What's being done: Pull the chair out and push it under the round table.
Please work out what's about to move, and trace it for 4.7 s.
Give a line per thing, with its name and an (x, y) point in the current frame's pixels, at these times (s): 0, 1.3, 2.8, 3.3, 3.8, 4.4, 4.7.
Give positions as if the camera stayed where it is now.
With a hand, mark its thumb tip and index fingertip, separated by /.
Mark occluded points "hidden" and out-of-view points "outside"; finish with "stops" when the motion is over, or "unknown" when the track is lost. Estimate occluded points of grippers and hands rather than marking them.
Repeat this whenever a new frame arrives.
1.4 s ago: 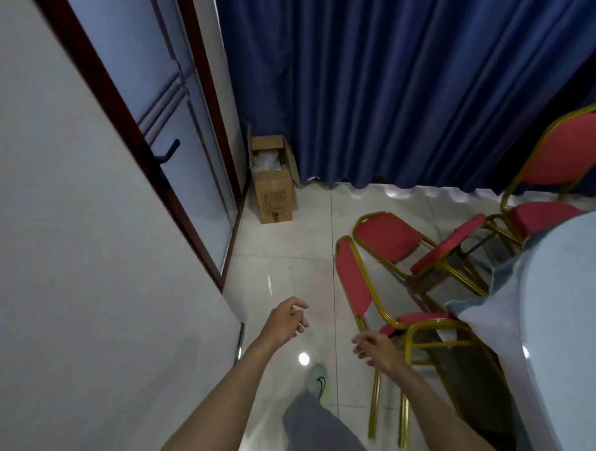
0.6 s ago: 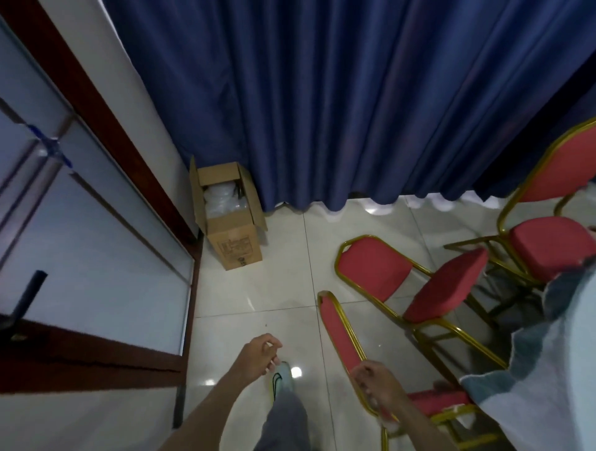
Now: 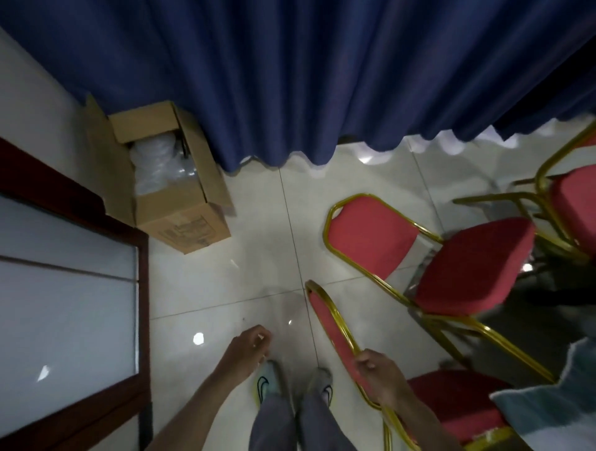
red banquet chair with gold frame: (442, 400) (442, 393) outside outside outside outside outside
left hand: (269, 341)/(270, 347) (303, 338)/(303, 335) (454, 359)/(472, 360) outside outside outside outside
right hand: (360, 367)/(352, 369) (350, 327)/(356, 323) outside/(504, 438) outside outside outside outside

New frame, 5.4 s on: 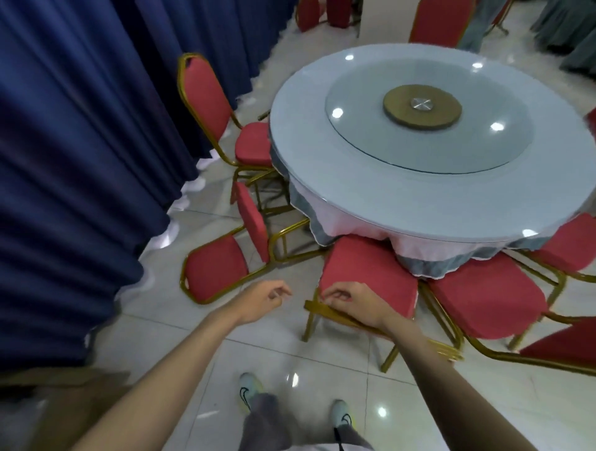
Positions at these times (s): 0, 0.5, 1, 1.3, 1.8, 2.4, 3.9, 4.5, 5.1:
red banquet chair with gold frame: (251, 228) (251, 228) (251, 228) (251, 228) (251, 228) (251, 228) (257, 230) (238, 207) (245, 210)
left hand: (280, 300)/(290, 297) (150, 280)/(161, 277) (95, 271)/(104, 266) (84, 249)/(92, 243) (111, 251)/(116, 248) (172, 281)/(173, 280) (156, 269)/(153, 271) (107, 228)/(96, 225) (127, 189)/(119, 179)
right hand: (330, 302)/(324, 298) (214, 277)/(205, 277) (162, 257)/(150, 258) (156, 238)/(142, 236) (160, 242)/(152, 245) (190, 279)/(192, 279) (193, 264)/(191, 261) (131, 232)/(130, 229) (131, 200)/(137, 199)

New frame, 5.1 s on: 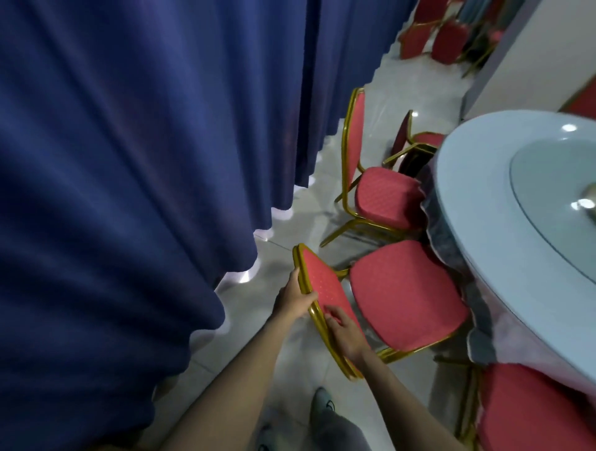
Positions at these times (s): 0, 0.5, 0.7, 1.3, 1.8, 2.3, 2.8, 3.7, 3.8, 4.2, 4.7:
red banquet chair with gold frame: (391, 299) (402, 289) (405, 288) (407, 284) (408, 271) (408, 271) (408, 271) (408, 271) (408, 271) hidden hidden
left hand: (320, 293)/(299, 266) (382, 263)/(355, 242) (403, 256)/(371, 232) (396, 216)/(388, 220) (336, 163)/(336, 170) (320, 129)/(322, 133) (337, 95)/(339, 96) (357, 82)/(358, 83) (358, 75)/(359, 76) (353, 56)/(355, 55) (361, 38)/(363, 39)
right hand: (327, 314)/(324, 306) (385, 286)/(378, 284) (402, 281)/(396, 280) (405, 262)/(400, 259) (372, 197)/(367, 195) (362, 143)/(357, 141) (369, 109)/(365, 108) (372, 98)/(370, 94) (372, 93)/(371, 91) (372, 73)/(370, 73) (388, 50)/(385, 49)

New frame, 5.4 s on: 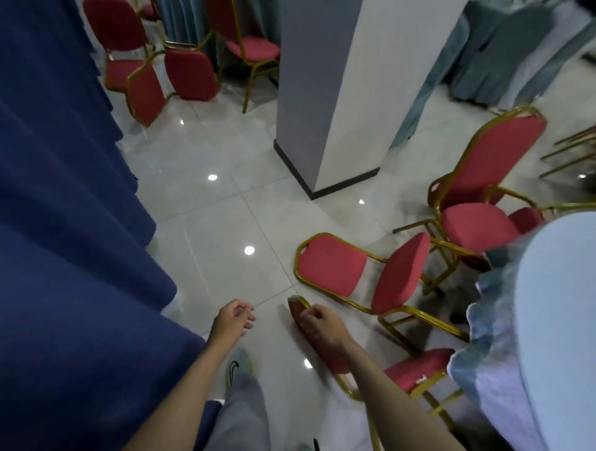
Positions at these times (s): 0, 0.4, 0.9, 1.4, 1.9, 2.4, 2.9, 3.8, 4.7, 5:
red banquet chair with gold frame: (410, 372) (410, 372) (410, 372) (383, 359) (382, 359) (379, 335) (390, 337) (425, 396) outside (448, 443)
left hand: (245, 313)/(252, 314) (231, 264)/(235, 265) (253, 263)/(257, 264) (268, 290)/(272, 291) (271, 286)/(275, 287) (277, 263)/(281, 266) (281, 240)/(293, 233) (332, 306)/(336, 305) (391, 356)/(400, 366) (366, 334)/(371, 337)
right hand: (308, 321)/(302, 323) (302, 298)/(297, 300) (300, 293)/(296, 292) (300, 300)/(307, 293) (301, 303)/(304, 299) (310, 270)/(310, 264) (318, 275)/(327, 260) (368, 391)/(376, 379) outside (401, 440)/(414, 430)

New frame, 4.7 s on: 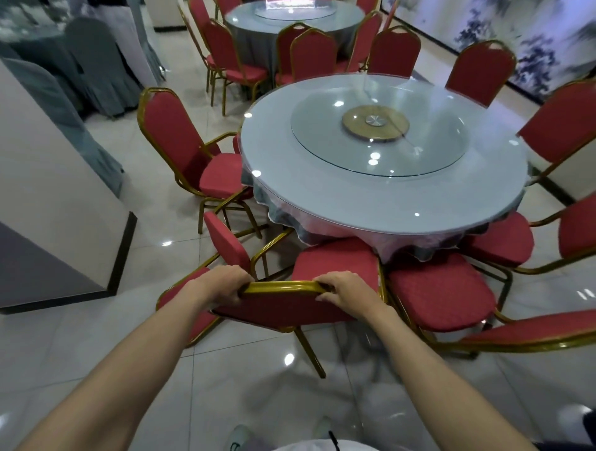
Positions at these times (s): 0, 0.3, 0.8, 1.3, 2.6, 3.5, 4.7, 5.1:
red banquet chair with gold frame: (328, 279) (310, 286) (278, 280) (302, 268) (315, 276) (330, 277) stops
left hand: (240, 298)/(247, 295) (219, 310)/(221, 307) (203, 298)/(204, 297) (247, 281)/(251, 279) (279, 303)/(284, 298) (138, 294)/(146, 290) (56, 294)/(61, 291) (109, 315)/(114, 312)
right hand: (316, 298)/(313, 282) (287, 319)/(286, 307) (278, 311)/(275, 295) (321, 309)/(318, 292) (343, 343)/(339, 326) (225, 268)/(222, 269) (119, 271)/(112, 273) (144, 296)/(136, 298)

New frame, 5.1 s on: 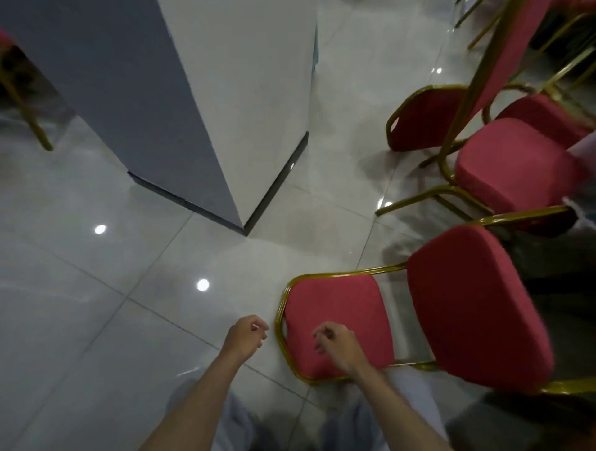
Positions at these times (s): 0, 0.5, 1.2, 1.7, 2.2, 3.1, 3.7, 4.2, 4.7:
red banquet chair with gold frame: (456, 307) (432, 304) (437, 300) (447, 296) (513, 288) outside outside outside outside
left hand: (257, 330)/(266, 332) (278, 325)/(275, 325) (280, 322)/(279, 323) (280, 315)/(277, 314) (286, 291)/(281, 271) (515, 202)/(502, 128) outside outside outside
right hand: (323, 338)/(314, 340) (315, 335)/(312, 333) (313, 339)/(308, 337) (324, 321)/(317, 319) (360, 302)/(349, 301) (517, 266)/(500, 241) outside outside outside

